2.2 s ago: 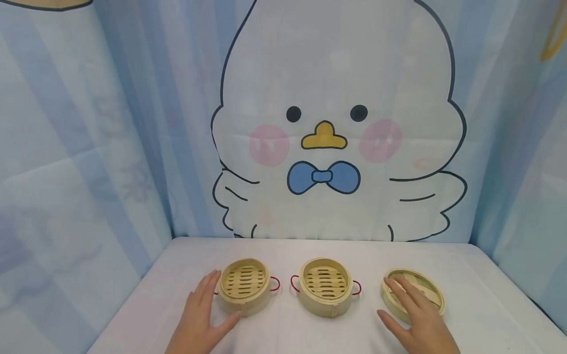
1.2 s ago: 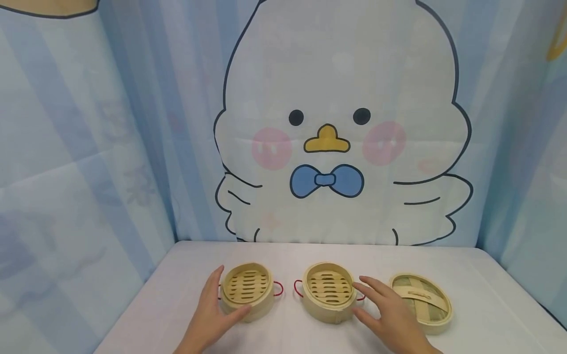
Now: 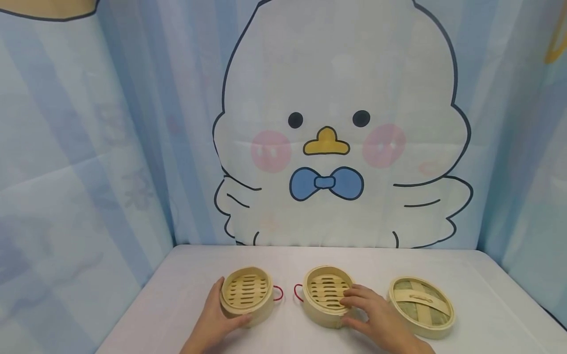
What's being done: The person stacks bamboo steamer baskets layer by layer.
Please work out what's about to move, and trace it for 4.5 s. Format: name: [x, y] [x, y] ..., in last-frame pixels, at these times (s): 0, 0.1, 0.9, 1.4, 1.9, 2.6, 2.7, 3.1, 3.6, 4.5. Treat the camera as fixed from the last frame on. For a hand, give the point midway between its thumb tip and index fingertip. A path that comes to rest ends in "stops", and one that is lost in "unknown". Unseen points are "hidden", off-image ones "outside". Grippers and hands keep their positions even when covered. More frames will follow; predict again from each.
bamboo steamer basket with red handles: [330, 295] [330, 295] [329, 296] [330, 293] [327, 286] [311, 272] [307, 270] [287, 267] [276, 265] [247, 271]
right hand: [340, 310] [340, 310] [339, 312] [341, 307] [337, 299] [320, 286] [316, 285] [298, 281] [285, 280] [255, 285]

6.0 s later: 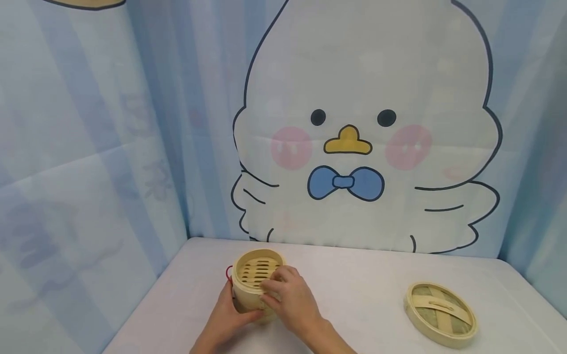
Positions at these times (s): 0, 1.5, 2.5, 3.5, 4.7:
left hand: [255, 286] [246, 278] [251, 277] stops
right hand: [263, 291] [363, 270] [418, 303] [437, 321] [440, 305]

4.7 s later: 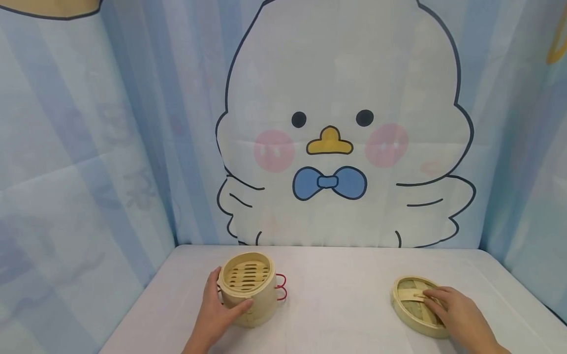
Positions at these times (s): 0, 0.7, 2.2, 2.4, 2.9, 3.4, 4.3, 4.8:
woven bamboo steamer lid: [424, 305] [424, 305] [392, 289] [384, 285] [356, 276] [323, 267] [272, 255] [253, 260]
right hand: [423, 297] [422, 294] [393, 278] [387, 275] [360, 266] [329, 258] [277, 246] [258, 251]

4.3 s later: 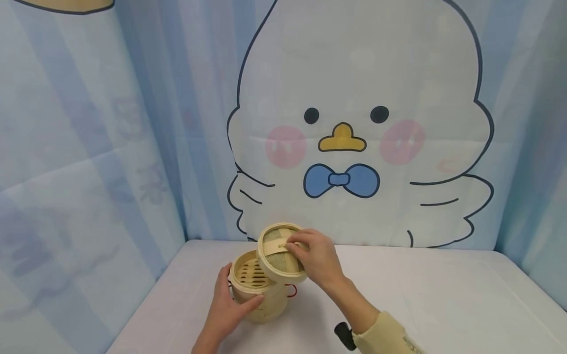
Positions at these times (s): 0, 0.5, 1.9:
woven bamboo steamer lid: [284, 253] [265, 258] [255, 265]
right hand: [289, 244] [269, 248] [256, 253]

